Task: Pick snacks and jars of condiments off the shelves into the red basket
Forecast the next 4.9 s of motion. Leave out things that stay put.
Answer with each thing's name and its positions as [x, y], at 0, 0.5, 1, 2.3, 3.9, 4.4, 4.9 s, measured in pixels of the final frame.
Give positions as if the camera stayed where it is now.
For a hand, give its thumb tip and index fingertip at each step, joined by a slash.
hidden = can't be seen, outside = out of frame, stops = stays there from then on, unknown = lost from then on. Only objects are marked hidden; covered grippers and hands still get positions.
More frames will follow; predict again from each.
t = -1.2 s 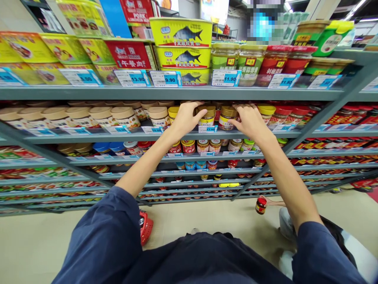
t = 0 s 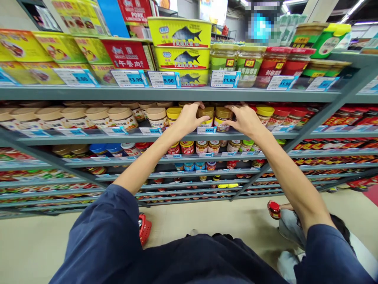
left hand: [207, 118]/[204, 109] [206, 117]/[204, 108] [197, 128]/[197, 128] [178, 122]/[172, 116] unknown
right hand: [221, 123]/[225, 105] [219, 122]/[224, 104] [215, 128]/[213, 126] [185, 228]/[181, 230] [147, 116]/[169, 103] [147, 136]/[155, 122] [129, 228]/[130, 228]

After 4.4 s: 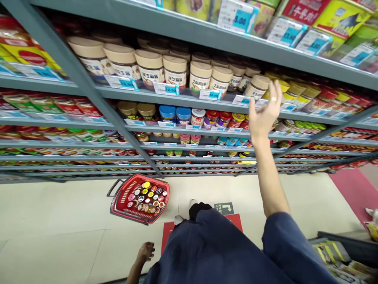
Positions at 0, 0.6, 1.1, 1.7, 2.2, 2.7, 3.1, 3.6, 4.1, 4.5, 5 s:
orange-lidded jar of pickled green peppers: hidden hidden [145, 210] [143, 208] [160, 201] [234, 196] [251, 205] [219, 194] [191, 189] [175, 188] [179, 191]
left hand: [162, 238]/[154, 246] [162, 232]/[163, 239] [156, 252]/[162, 251] [144, 257]/[151, 257] [160, 209]/[161, 200] [230, 201]/[231, 196] [253, 209]/[247, 199] [218, 202]/[215, 191] [189, 191]/[191, 188] [173, 192]/[176, 187] [177, 193]/[179, 189]
right hand: [247, 105]/[254, 92] [177, 190]/[176, 191] [153, 204]/[154, 201] [146, 210]/[147, 204] [162, 195]/[167, 195] [242, 201]/[234, 188] [257, 211]/[251, 197] [221, 200]/[218, 191] [194, 187]/[191, 184] [177, 188]/[176, 183] [178, 193]/[179, 186]

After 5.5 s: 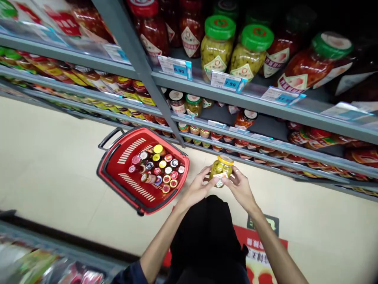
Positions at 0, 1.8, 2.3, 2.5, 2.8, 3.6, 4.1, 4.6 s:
orange-lidded jar of pickled green peppers: [221, 170] hidden hidden hidden [216, 186] outside outside outside

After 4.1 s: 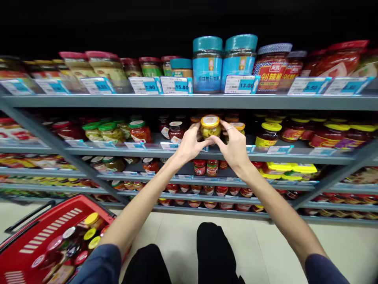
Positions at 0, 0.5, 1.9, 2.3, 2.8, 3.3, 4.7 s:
orange-lidded jar of pickled green peppers: [210, 129] [214, 133] [214, 133] [213, 135] [217, 134] hidden hidden
left hand: [216, 141]/[209, 124] [217, 143]/[211, 129] [189, 143]/[189, 146] [215, 139]/[206, 130] [220, 140]/[212, 129] [100, 236]/[93, 237] unknown
right hand: [211, 135]/[217, 120] [239, 142]/[245, 133] [202, 145]/[200, 145] [236, 138]/[246, 126] [231, 138]/[243, 126] [204, 228]/[199, 223] [187, 264]/[187, 264]

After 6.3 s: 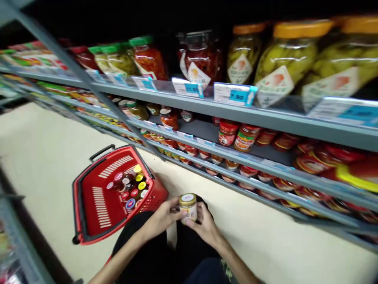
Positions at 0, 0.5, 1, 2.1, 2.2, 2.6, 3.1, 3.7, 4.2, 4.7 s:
small gold-lidded garlic jar with white label: [188, 208] [190, 221] [178, 242] [165, 283] [159, 267] hidden hidden hidden hidden hidden
left hand: [189, 214]/[192, 204] [165, 197]/[169, 193] [167, 185]/[182, 177] unknown
right hand: [186, 224]/[192, 209] [186, 233]/[192, 215] [150, 279]/[186, 238] unknown

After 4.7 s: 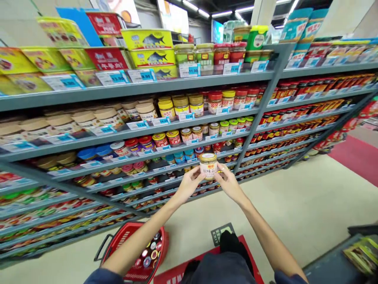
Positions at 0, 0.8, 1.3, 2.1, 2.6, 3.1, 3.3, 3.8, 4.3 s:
small gold-lidded garlic jar with white label: [208, 166] [209, 136] [206, 132] stops
left hand: [208, 174]/[210, 165] [214, 142]/[208, 136] [208, 135]/[204, 132] [205, 133]/[205, 124] [203, 132]/[203, 126] [207, 132]/[205, 130] stops
right hand: [214, 173]/[211, 162] [214, 140]/[212, 130] [210, 134]/[210, 127] [210, 133]/[209, 123] [208, 132]/[208, 123] [208, 134]/[207, 126] [211, 132]/[210, 124] [216, 128]/[213, 126] unknown

